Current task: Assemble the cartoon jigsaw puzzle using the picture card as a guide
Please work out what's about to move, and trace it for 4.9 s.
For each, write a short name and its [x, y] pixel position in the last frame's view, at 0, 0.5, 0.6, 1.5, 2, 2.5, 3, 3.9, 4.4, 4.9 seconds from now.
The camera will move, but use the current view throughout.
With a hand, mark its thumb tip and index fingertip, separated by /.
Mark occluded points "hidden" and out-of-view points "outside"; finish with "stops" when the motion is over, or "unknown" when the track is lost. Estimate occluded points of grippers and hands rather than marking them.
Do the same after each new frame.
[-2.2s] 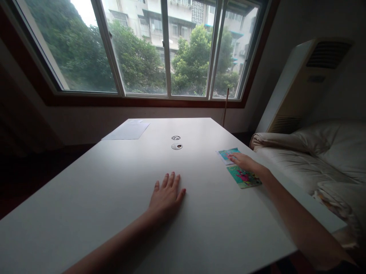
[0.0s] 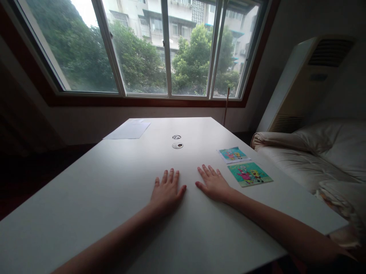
cartoon jigsaw puzzle: [250, 174] [250, 174] [250, 174] [250, 174] [250, 174] [250, 174] [250, 174] [250, 174] [250, 174] [235, 178]

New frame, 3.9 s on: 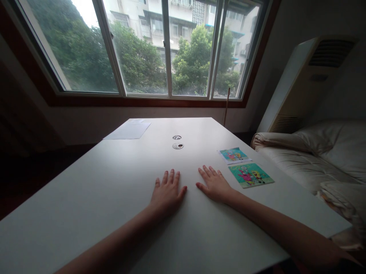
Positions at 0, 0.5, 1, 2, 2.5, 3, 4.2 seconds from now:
cartoon jigsaw puzzle: [250, 175] [251, 175] [236, 179] [192, 203] [187, 209] [183, 208] [177, 209]
right hand: [196, 184]/[199, 169] [243, 167]/[241, 163] [237, 177]/[237, 169] [204, 188]/[199, 178] [199, 186]/[197, 182] [199, 185]/[197, 184] [203, 188]/[204, 187]

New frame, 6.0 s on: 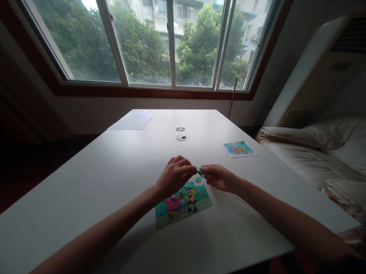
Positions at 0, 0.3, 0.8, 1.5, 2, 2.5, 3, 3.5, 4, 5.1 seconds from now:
cartoon jigsaw puzzle: [182, 202] [182, 202] [183, 203] [185, 205] [187, 207] stops
turquoise jigsaw piece: hidden hidden hidden hidden [196, 185] [197, 181] [203, 173] hidden hidden [204, 175]
turquoise jigsaw piece: hidden hidden hidden hidden hidden [193, 181] [186, 178] stops
turquoise jigsaw piece: hidden hidden hidden hidden hidden hidden hidden [193, 184] [196, 171] [184, 172]
turquoise jigsaw piece: hidden hidden hidden hidden hidden hidden hidden [197, 184] [200, 171] [206, 170]
left hand: [196, 172]/[196, 173] [191, 170]/[191, 172] [184, 181]/[182, 177] [185, 194]/[185, 183] [184, 178]/[187, 175] [194, 184]/[196, 181] [193, 184]/[194, 180] [192, 184]/[192, 184] [193, 170]/[196, 171] [181, 177]/[185, 173]
right hand: [202, 170]/[204, 170] [202, 171]/[206, 171] [201, 180]/[197, 172] [196, 191]/[193, 181] [199, 193]/[196, 184] [200, 184]/[200, 181] [202, 175]/[201, 172] [198, 184]/[198, 182] [200, 173]/[200, 177] [208, 180]/[203, 169]

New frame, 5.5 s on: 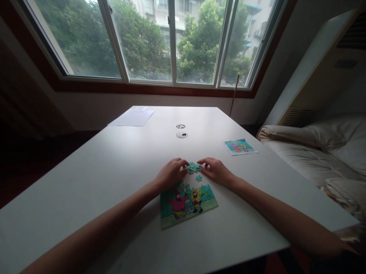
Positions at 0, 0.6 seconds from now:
left hand: [186, 170]/[189, 168] [186, 203]/[190, 187]
right hand: [202, 170]/[198, 166] [214, 213]/[205, 190]

